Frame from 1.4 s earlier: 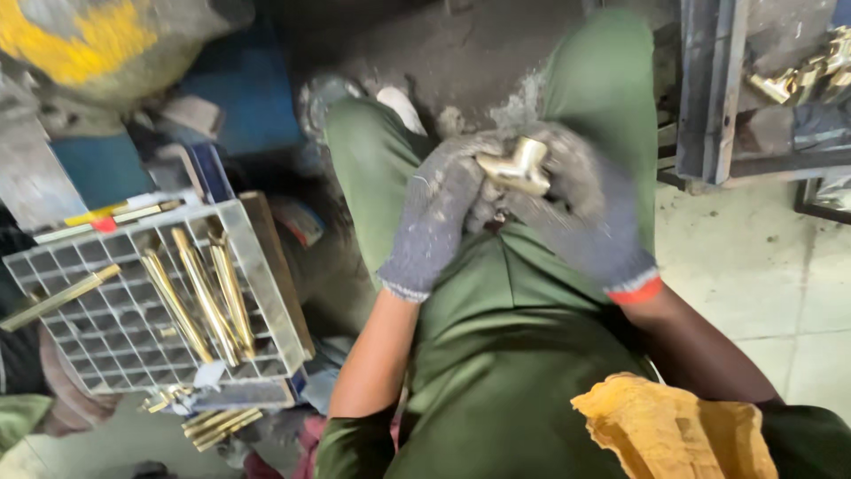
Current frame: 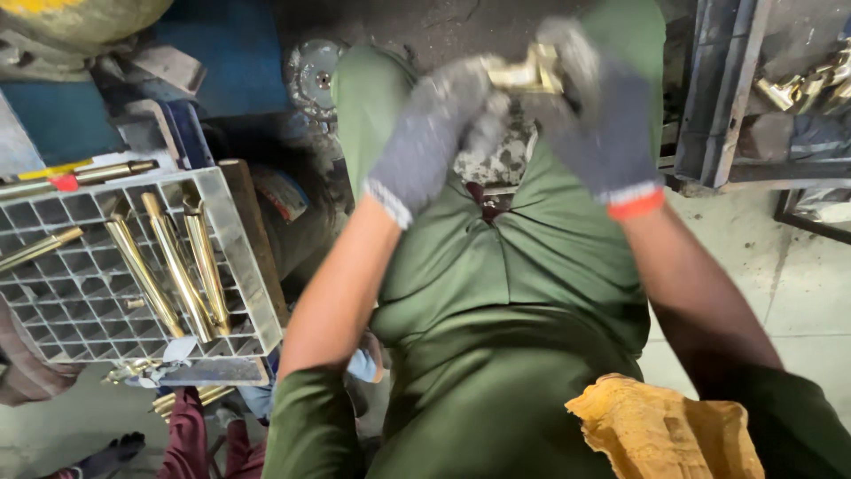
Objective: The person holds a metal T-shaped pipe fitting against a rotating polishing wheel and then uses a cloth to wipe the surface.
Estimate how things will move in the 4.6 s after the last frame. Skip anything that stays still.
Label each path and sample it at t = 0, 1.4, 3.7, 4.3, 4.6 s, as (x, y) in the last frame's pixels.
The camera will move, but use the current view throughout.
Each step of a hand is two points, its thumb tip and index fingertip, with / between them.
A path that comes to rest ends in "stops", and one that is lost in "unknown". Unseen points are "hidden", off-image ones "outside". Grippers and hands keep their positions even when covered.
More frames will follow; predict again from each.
brass T-shaped pipe fitting: (532, 73) (488, 22) hidden hidden hidden
left hand: (480, 77)/(499, 71) (433, 21)/(450, 27) (493, 50)/(486, 59) (496, 62)/(492, 61) (497, 59)/(491, 61)
right hand: (531, 100)/(552, 53) (457, 23)/(486, 9) (510, 61)/(513, 51) (493, 71)/(494, 58) (484, 77)/(494, 55)

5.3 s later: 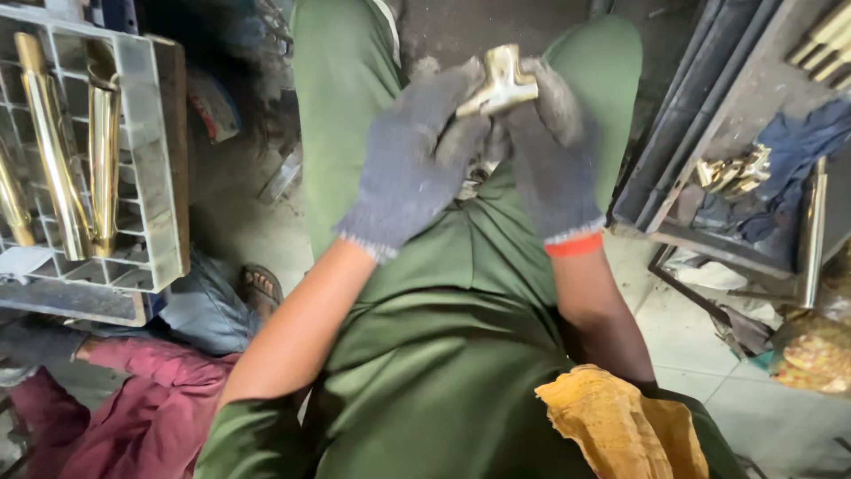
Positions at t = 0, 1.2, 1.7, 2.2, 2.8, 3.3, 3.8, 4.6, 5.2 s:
brass T-shaped pipe fitting: (503, 87) (545, 156) (545, 158) (548, 165) (554, 169) (557, 163) (552, 180) hidden hidden
left hand: (472, 124)/(467, 76) (524, 215)/(514, 164) (527, 219)/(516, 184) (545, 242)/(517, 175) (521, 232)/(558, 213) (533, 222)/(518, 167) (516, 208)/(518, 149) (500, 24)/(496, 27) (497, 14)/(497, 17)
right hand: (517, 103)/(516, 75) (555, 160)/(554, 132) (541, 167)/(558, 133) (569, 166)/(556, 143) (545, 189)/(569, 142) (552, 186)/(580, 140) (574, 214)/(611, 162) (569, 34)/(560, 41) (553, 38)/(539, 39)

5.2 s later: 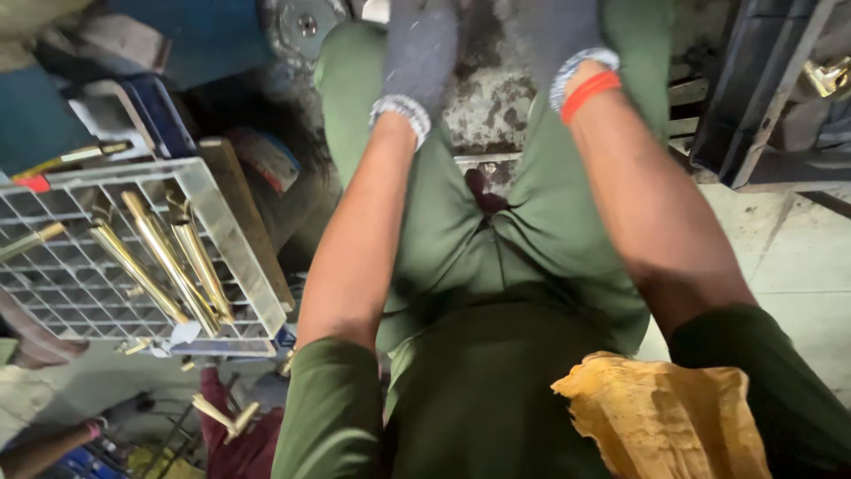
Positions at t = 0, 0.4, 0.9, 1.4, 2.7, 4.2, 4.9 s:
brass T-shaped pipe fitting: hidden hidden (509, 137) (531, 185) (521, 169) (521, 215) (521, 185)
left hand: (444, 8)/(446, 10) outside/(444, 8) (467, 188)/(466, 143) (500, 261)/(487, 199) (510, 242)/(503, 229) (483, 224)/(496, 165) (488, 212)/(485, 151)
right hand: (518, 6)/(504, 12) outside/(501, 4) (549, 121)/(546, 111) (568, 144)/(573, 140) (529, 219)/(529, 134) (523, 261)/(540, 180) (544, 236)/(556, 189)

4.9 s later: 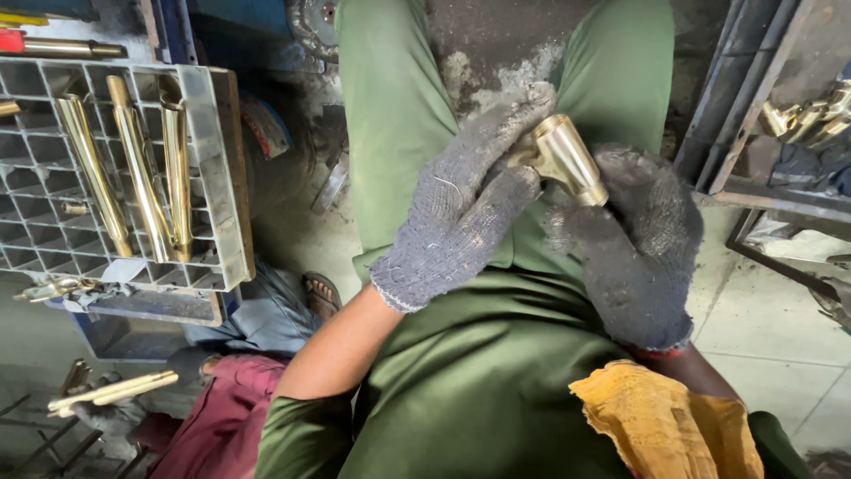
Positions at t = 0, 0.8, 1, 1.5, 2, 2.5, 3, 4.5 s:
brass T-shaped pipe fitting: (562, 154) (530, 44) (525, 26) outside outside (600, 113) (566, 161) (524, 2)
left hand: (526, 178)/(534, 115) outside/(508, 8) (487, 6)/outside outside outside (553, 97)/(553, 100) (526, 155)/(535, 137) outside/(510, 14)

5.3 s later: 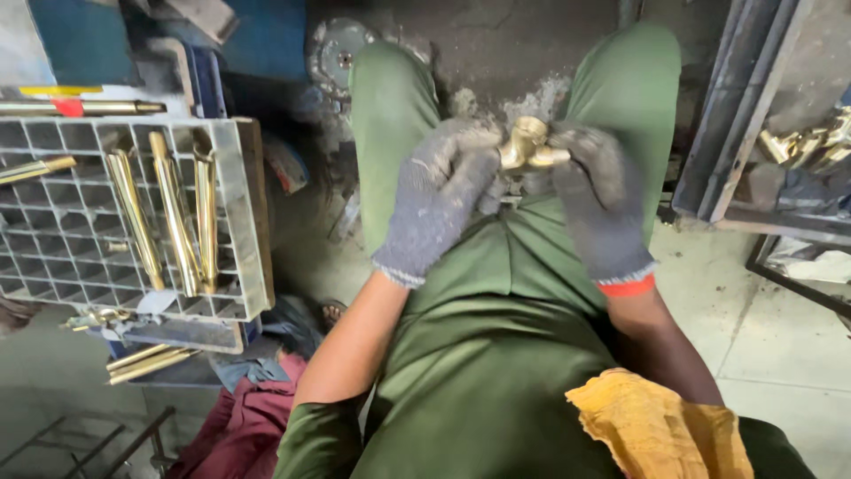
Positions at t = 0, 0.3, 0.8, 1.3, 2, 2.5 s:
brass T-shaped pipe fitting: (529, 146) (563, 159) (551, 165) (547, 167) (547, 161) (561, 198)
left hand: (490, 155)/(498, 140) (513, 167)/(521, 148) (498, 165)/(510, 140) (497, 163)/(509, 137) (503, 163)/(513, 150) (539, 225)/(540, 145)
right hand: (563, 159)/(558, 139) (599, 174)/(588, 154) (589, 181)/(595, 163) (585, 177)/(589, 153) (609, 171)/(595, 156) (592, 191)/(604, 176)

